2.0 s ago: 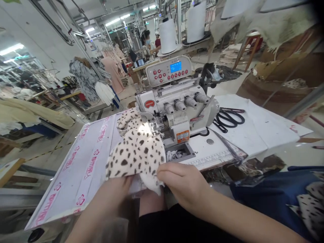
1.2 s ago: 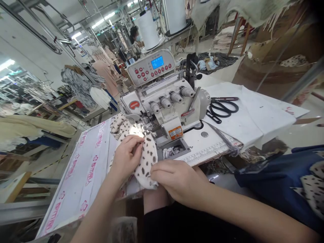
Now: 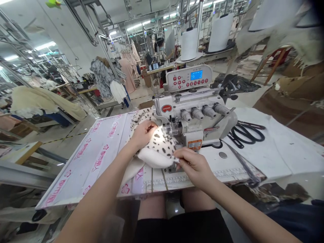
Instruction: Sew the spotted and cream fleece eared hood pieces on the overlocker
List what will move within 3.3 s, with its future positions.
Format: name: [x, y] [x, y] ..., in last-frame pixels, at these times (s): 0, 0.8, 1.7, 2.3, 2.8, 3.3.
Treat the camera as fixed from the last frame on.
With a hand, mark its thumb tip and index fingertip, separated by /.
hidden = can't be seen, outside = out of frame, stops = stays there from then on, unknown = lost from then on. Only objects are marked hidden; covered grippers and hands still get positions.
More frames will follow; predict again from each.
spotted fleece hood with ears and cream band: [152, 140] [145, 137] [135, 122] [106, 167] [96, 192] [96, 193]
left hand: [153, 128]/[156, 129] [159, 156]/[170, 150] [156, 126]/[162, 127] [42, 202]/[52, 186] outside/[49, 240] [75, 194]/[77, 186]
right hand: [181, 160]/[174, 163] [179, 157]/[173, 159] [187, 167]/[184, 161] [181, 174]/[178, 170] [130, 198]/[126, 196] [121, 205]/[118, 206]

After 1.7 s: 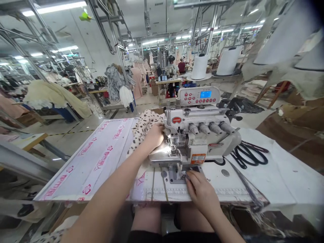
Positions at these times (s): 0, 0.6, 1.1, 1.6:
spotted fleece hood with ears and cream band: [145, 128] [112, 167] [99, 191] [100, 191]
left hand: [164, 135]/[169, 136] [51, 191]/[62, 178] outside/[44, 235] [80, 189]/[83, 182]
right hand: [189, 179]/[186, 173] [183, 185]/[181, 181] [131, 202]/[128, 199] [122, 208]/[118, 209]

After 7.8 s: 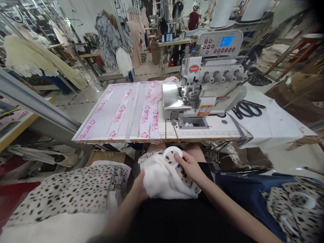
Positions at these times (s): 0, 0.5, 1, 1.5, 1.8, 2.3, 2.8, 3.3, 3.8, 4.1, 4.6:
spotted fleece hood with ears and cream band: [166, 175] [168, 174] [164, 175] [162, 176] [160, 177] [161, 179] [161, 178] [161, 178] [160, 175] [160, 172] [161, 167]
left hand: [149, 163]/[163, 168] [169, 167]/[167, 164] [174, 177]/[171, 167] [165, 175]/[165, 169] [168, 181]/[165, 171] [164, 179]/[163, 174] [160, 176]/[159, 175] [165, 177]/[163, 171] [154, 171]/[152, 163] [148, 166]/[145, 159] [143, 164]/[151, 161]
right hand: [175, 155]/[171, 156] [176, 156]/[178, 163] [173, 162]/[175, 169] [171, 176]/[168, 175] [171, 177]/[169, 177] [170, 177]/[167, 176] [168, 183]/[162, 177] [170, 173]/[166, 169] [184, 175]/[181, 174] [187, 169]/[185, 171] [187, 155]/[185, 159]

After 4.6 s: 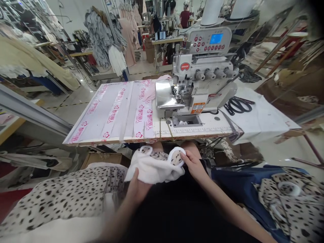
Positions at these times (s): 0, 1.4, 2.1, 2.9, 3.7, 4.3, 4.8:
spotted fleece hood with ears and cream band: [156, 166] [158, 173] [159, 171] [159, 167] [160, 168] [154, 171] [164, 168]
left hand: [138, 164]/[146, 161] [158, 173]/[156, 162] [150, 163]/[157, 158] [145, 163]/[141, 157] [146, 164]/[139, 158] [142, 168]/[146, 157] unknown
right hand: [181, 153]/[179, 157] [166, 177]/[159, 172] [171, 175]/[165, 170] [186, 163]/[181, 158] [187, 162]/[182, 159] [188, 173]/[187, 177] unknown

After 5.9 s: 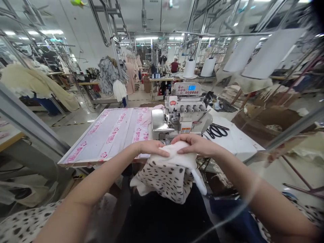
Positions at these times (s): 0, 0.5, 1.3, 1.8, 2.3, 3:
spotted fleece hood with ears and cream band: [167, 172] [168, 163] [166, 175] [163, 171] [165, 158] [149, 172]
left hand: [168, 157]/[165, 159] [166, 147]/[168, 149] [158, 151]/[166, 154] [141, 152]/[147, 153] [137, 134]/[138, 130] [161, 128]/[162, 130]
right hand: [180, 152]/[173, 145] [175, 140]/[171, 135] [178, 164]/[172, 165] [188, 158]/[180, 157] [187, 145]/[179, 144] [169, 146]/[167, 140]

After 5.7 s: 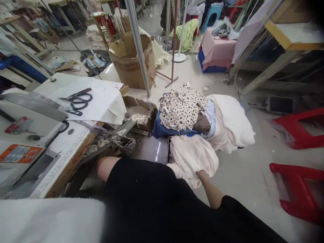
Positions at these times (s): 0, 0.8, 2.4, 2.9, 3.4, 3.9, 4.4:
plain cream fleece hood piece: [178, 163] [141, 154] outside outside hidden hidden outside

